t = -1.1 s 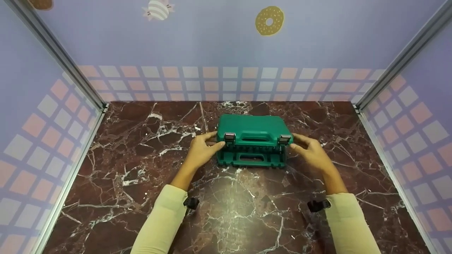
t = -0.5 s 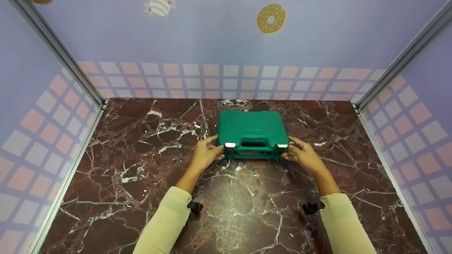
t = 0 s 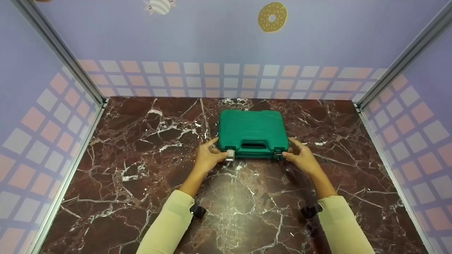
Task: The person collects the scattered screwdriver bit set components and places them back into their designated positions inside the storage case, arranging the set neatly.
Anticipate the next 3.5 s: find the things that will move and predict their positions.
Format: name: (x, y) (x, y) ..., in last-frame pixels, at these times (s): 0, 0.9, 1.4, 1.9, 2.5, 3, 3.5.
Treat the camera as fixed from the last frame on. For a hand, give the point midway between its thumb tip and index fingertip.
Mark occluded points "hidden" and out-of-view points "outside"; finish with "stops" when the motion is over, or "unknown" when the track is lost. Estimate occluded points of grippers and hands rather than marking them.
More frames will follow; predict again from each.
right hand: (283, 143) (281, 142) (280, 145) (279, 148) (276, 145) stops

